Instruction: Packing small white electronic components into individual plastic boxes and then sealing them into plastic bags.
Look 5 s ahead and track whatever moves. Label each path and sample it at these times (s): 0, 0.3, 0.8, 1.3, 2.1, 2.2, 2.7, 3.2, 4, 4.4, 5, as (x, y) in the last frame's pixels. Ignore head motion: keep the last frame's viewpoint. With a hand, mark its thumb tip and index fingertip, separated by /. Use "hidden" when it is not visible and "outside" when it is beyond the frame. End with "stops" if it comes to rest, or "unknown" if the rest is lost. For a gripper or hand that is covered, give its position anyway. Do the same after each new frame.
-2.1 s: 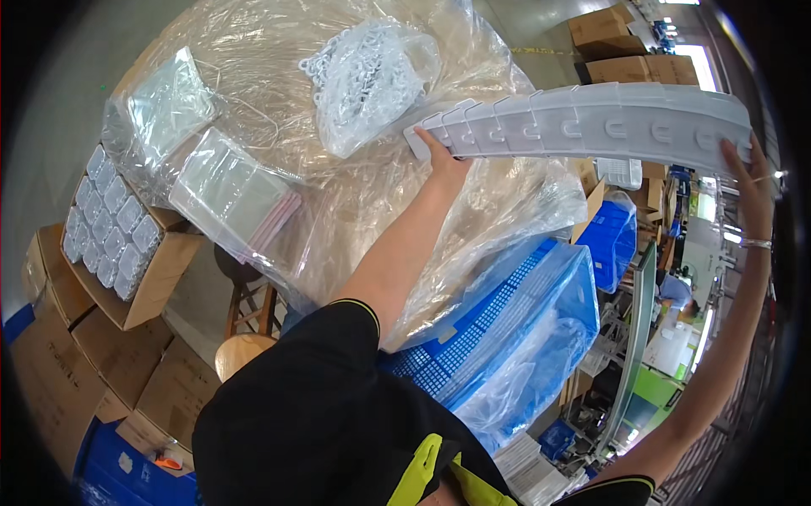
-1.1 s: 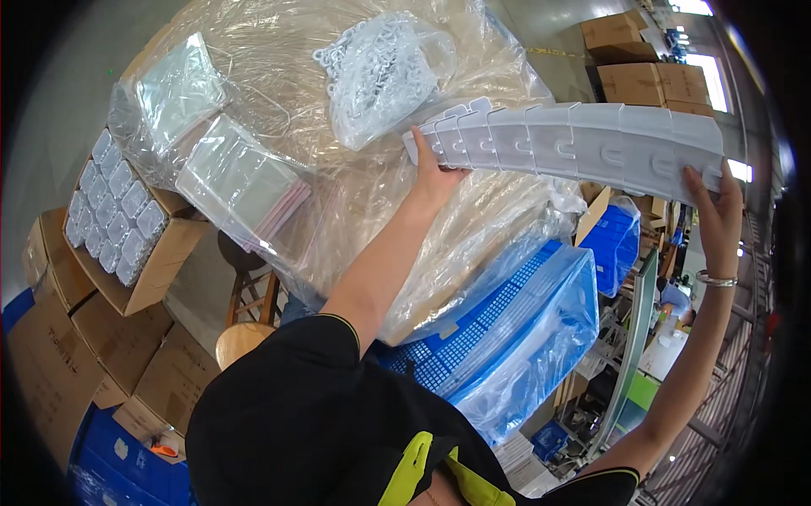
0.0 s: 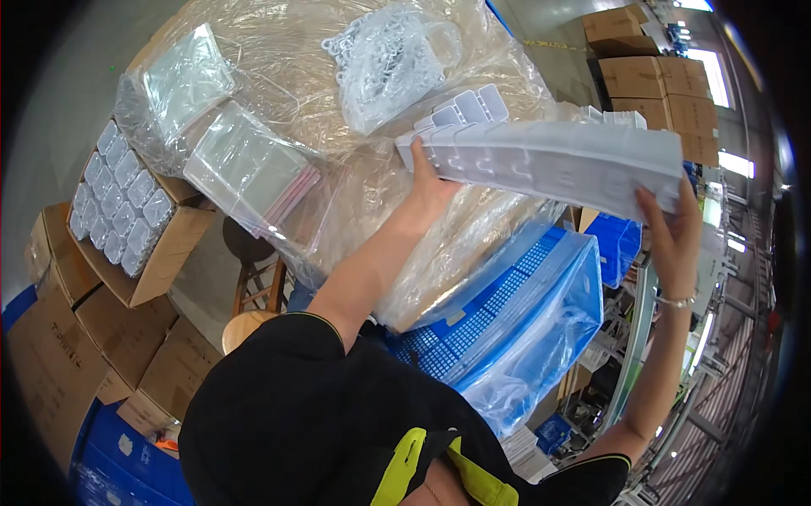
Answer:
stack of nested white plastic boxes: (551, 162) (579, 216) (508, 179) (519, 242) (501, 240) (505, 238) (569, 194) (560, 149) (536, 162) (500, 185) (504, 207)
left hand: (417, 135)/(452, 131) (420, 171)/(462, 166) (396, 150)/(429, 145) (387, 196)/(427, 191) (413, 201)/(442, 204) (417, 199)/(446, 205) (500, 149)/(523, 159) (522, 119)/(536, 134) (497, 133)/(514, 145) (461, 165)/(488, 171) (474, 190)/(496, 199)
right hand: (645, 195)/(659, 160) (698, 274)/(707, 253) (567, 209)/(587, 182) (599, 286)/(616, 253) (554, 277)/(569, 258) (559, 277)/(573, 256) (609, 225)/(623, 206) (592, 170)/(606, 155) (553, 182)/(568, 168) (514, 204)/(525, 187) (506, 233)/(514, 221)

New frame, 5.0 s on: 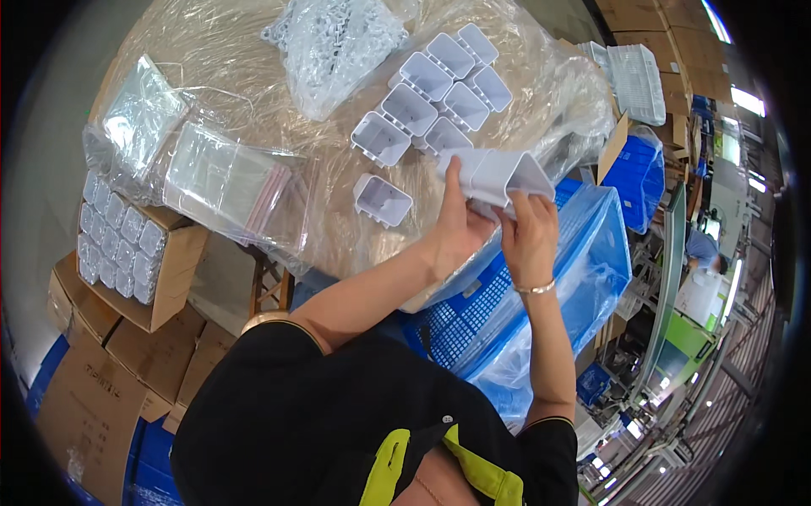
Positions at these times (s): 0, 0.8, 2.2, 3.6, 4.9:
stack of nested white plastic boxes: (497, 177) (446, 165) hidden hidden hidden
stack of nested white plastic boxes: hidden hidden (560, 333) (541, 300) (537, 310)
large clear plastic wrapping bag: hidden hidden (491, 332) (491, 332) (513, 324)
left hand: (457, 161)/(489, 167) (405, 190)/(435, 197) (525, 332)/(530, 324) (555, 216)/(565, 203) (554, 209)/(542, 196)
right hand: (502, 209)/(509, 194) (449, 193)/(455, 182) (484, 305)/(480, 302) (447, 350)/(449, 348) (474, 373)/(465, 371)

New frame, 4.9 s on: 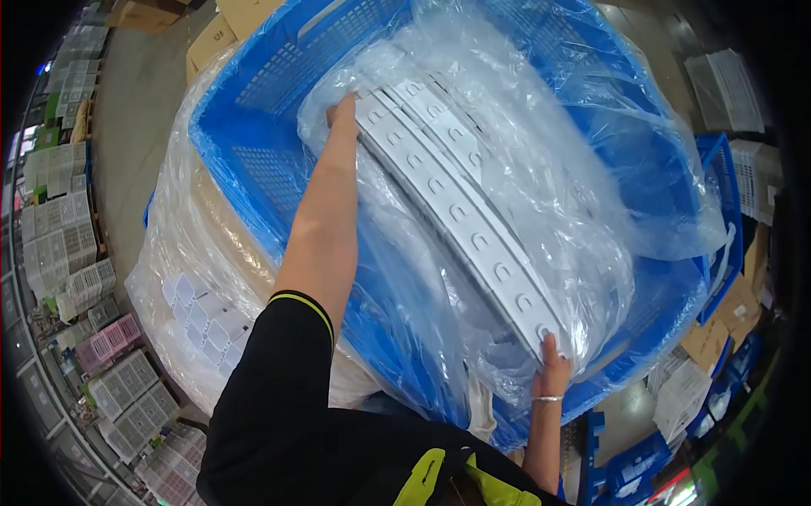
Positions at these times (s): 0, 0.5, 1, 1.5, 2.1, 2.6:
stack of nested white plastic boxes: (454, 215) (472, 229) (455, 225) (514, 301) (469, 467) (304, 460)
large clear plastic wrapping bag: (532, 202) (539, 201) (528, 185) (591, 245) outside outside
left hand: (353, 89)/(345, 102) (360, 94)/(368, 101) (350, 79)/(337, 106) (329, 79)/(345, 97) (188, 134)/(229, 119) (111, 295)/(131, 267)
right hand: (546, 337)/(550, 330) (561, 362)/(577, 351) (553, 363)/(568, 353) (606, 410)/(647, 392) (609, 484)/(660, 469) (555, 470)/(616, 446)

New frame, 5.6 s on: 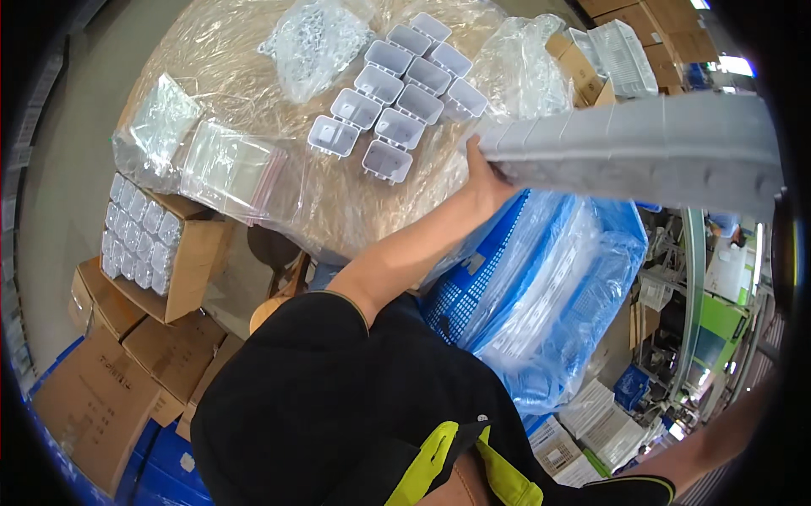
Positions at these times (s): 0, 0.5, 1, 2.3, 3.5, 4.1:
stack of nested white plastic boxes: (627, 152) (593, 100) (619, 150) (549, 225) (414, 199) (400, 219)
left hand: (471, 128)/(508, 126) (435, 108)/(464, 105) (443, 145)/(476, 143) (418, 196)/(451, 181) (342, 178)/(375, 172) (318, 190)/(358, 181)

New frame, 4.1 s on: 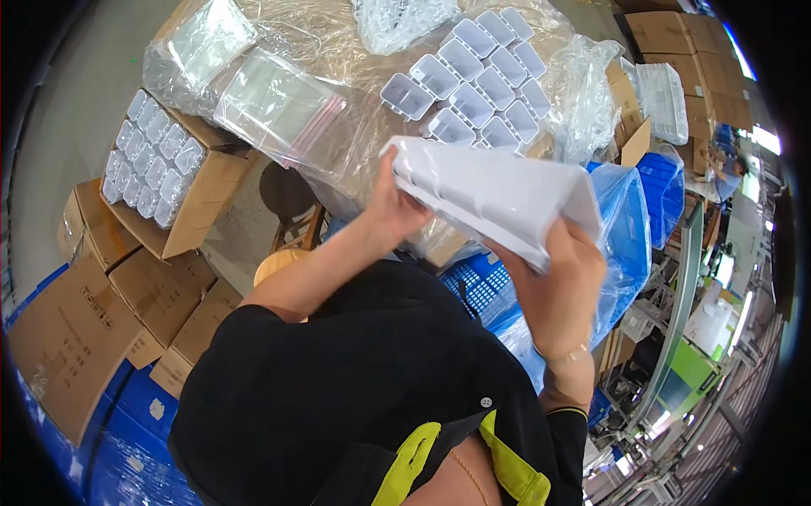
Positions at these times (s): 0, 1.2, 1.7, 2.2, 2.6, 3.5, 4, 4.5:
stack of nested white plastic boxes: (492, 196) (429, 202) (425, 181) (441, 207) (453, 214) (518, 221) (514, 174) (516, 172)
large clear plastic wrapping bag: (583, 95) (583, 95) (583, 95) (583, 95) (583, 95) (583, 95) (583, 95) (656, 133)
left hand: (395, 143)/(435, 146) (373, 169)/(407, 170) (382, 150)/(416, 153) (403, 182)/(433, 189) (423, 185)/(447, 196) (437, 203)/(452, 211) (429, 230)/(433, 244) (489, 229)/(490, 231)
right hand: (498, 244)/(523, 205) (426, 233)/(436, 214) (418, 213)/(425, 204) (431, 231)/(435, 222) (439, 236)/(446, 229) (500, 229)/(512, 223) (523, 158)/(535, 152) (624, 171)/(615, 176)

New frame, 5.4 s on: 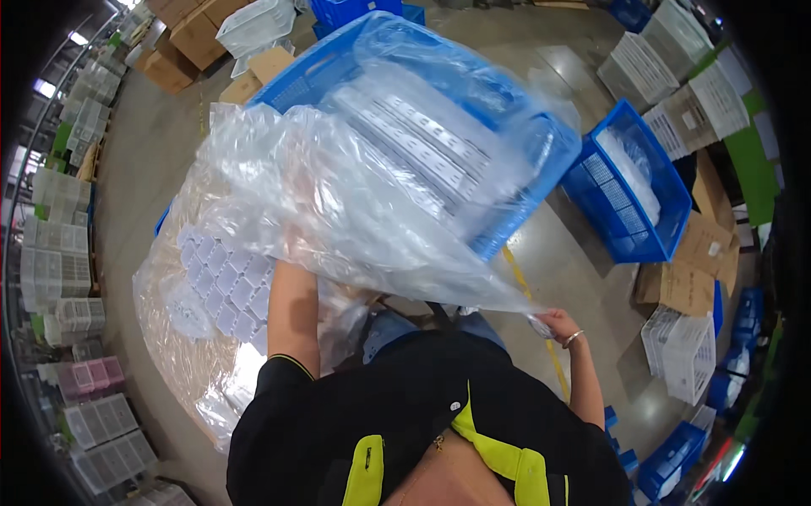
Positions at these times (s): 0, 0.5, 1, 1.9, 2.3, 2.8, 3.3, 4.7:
large clear plastic wrapping bag: (348, 209) (485, 230) (512, 234) (638, 248) (653, 209) (663, 181) (664, 191) (650, 184)
left hand: (313, 165)/(321, 150) (417, 171)/(406, 153) (477, 173)/(472, 159) (625, 274)/(624, 268) (636, 223)/(634, 225) (636, 193)/(636, 200) (642, 184)/(638, 188) (613, 262)/(611, 263)
right hand: (538, 317)/(534, 319) (596, 263)/(600, 251) (521, 300)/(519, 290) (638, 274)/(635, 272) (654, 235)/(653, 232) (660, 202)/(659, 197) (668, 209)/(671, 199) (618, 196)/(615, 190)

